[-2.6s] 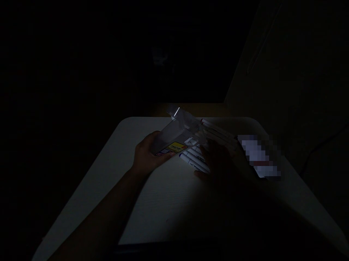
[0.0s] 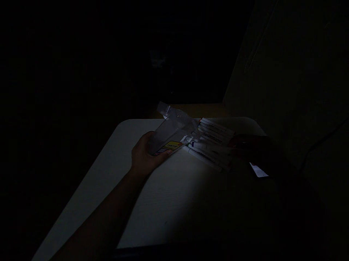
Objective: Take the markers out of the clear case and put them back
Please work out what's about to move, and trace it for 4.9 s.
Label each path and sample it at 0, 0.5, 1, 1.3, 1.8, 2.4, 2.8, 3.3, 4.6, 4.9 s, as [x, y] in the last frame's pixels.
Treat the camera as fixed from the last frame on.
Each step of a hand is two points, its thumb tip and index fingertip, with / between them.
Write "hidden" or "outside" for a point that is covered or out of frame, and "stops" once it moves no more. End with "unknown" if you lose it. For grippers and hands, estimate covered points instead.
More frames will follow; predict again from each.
clear plastic marker case: [172, 135] [172, 138] [172, 140] [173, 140] [175, 143] [174, 142] [173, 141] stops
white marker: [219, 149] [212, 148] [205, 147] [200, 146] [181, 152] hidden hidden hidden hidden hidden
left hand: [170, 151]/[155, 134] [170, 153]/[157, 134] [172, 156]/[160, 135] [172, 157]/[160, 135] [174, 159]/[163, 136] [173, 158]/[162, 135] stops

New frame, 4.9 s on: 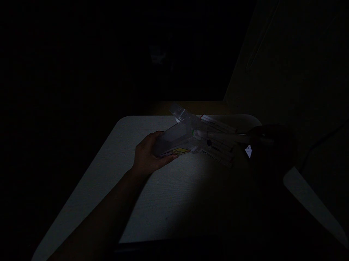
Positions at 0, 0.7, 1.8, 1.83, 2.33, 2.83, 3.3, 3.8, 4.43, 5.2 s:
clear plastic marker case: [176, 138] [182, 145] [181, 144] [180, 142] [178, 139] [178, 139] [178, 139] [176, 139] [178, 141] [183, 146]
white marker: [232, 138] [201, 151] [190, 150] [188, 148] hidden hidden hidden hidden hidden hidden
white marker: hidden hidden hidden hidden hidden hidden hidden [233, 131] [238, 136] [206, 145]
left hand: [176, 156]/[165, 134] [179, 162]/[172, 136] [179, 160]/[170, 135] [179, 159]/[169, 134] [178, 157]/[167, 133] [178, 158]/[167, 133] [178, 157]/[166, 133] [176, 157]/[164, 134] [177, 158]/[166, 134] [180, 163]/[172, 137]
right hand: [246, 139]/[248, 136] [222, 148]/[218, 148] [219, 151]/[209, 141] [222, 149]/[212, 138] [216, 157]/[211, 147] [215, 157]/[212, 153] [217, 151]/[213, 145] [242, 134]/[244, 128] [259, 134]/[266, 127] [225, 143]/[221, 143]

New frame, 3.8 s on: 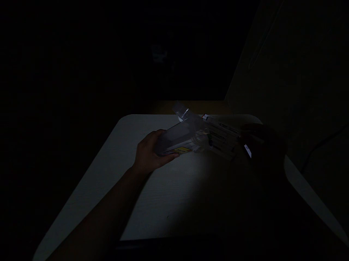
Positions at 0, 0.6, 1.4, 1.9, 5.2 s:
clear plastic marker case: [178, 137] [179, 139] [185, 144] [185, 143] [180, 139]
white marker: [234, 130] [239, 135] [207, 143] [198, 142] [188, 139]
left hand: [178, 155]/[167, 132] [179, 156]/[168, 132] [181, 161]/[175, 135] [182, 160]/[175, 135] [179, 156]/[170, 133]
right hand: [243, 133]/[245, 127] [259, 132]/[266, 126] [226, 141]/[222, 141] [222, 145]/[213, 141] [253, 134]/[255, 126]

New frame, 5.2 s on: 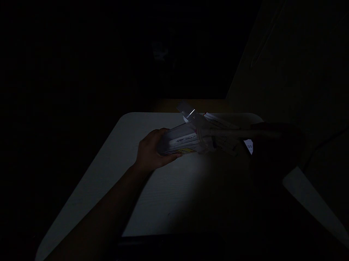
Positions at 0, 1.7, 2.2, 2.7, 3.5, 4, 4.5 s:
white marker: [240, 133] [192, 136] hidden hidden hidden hidden hidden
white marker: hidden hidden hidden hidden hidden [249, 138] [212, 145]
right hand: [257, 133]/[259, 124] [218, 139]/[220, 125] unknown

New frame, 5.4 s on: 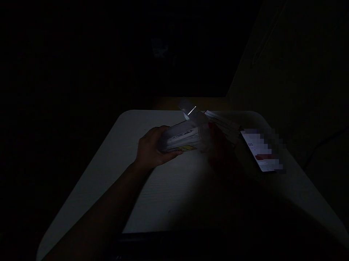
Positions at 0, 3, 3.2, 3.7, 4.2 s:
white marker: hidden [243, 135] [219, 141] [196, 146] [189, 147]
right hand: [207, 158]/[210, 127] [261, 133]/[272, 112] [230, 139]/[229, 130] [216, 146]/[207, 136] [211, 158]/[200, 145]

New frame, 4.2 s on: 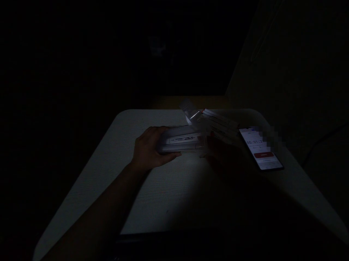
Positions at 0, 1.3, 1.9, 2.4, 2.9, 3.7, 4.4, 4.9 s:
white marker: hidden hidden hidden hidden [226, 131] [195, 135] [187, 134] [185, 132]

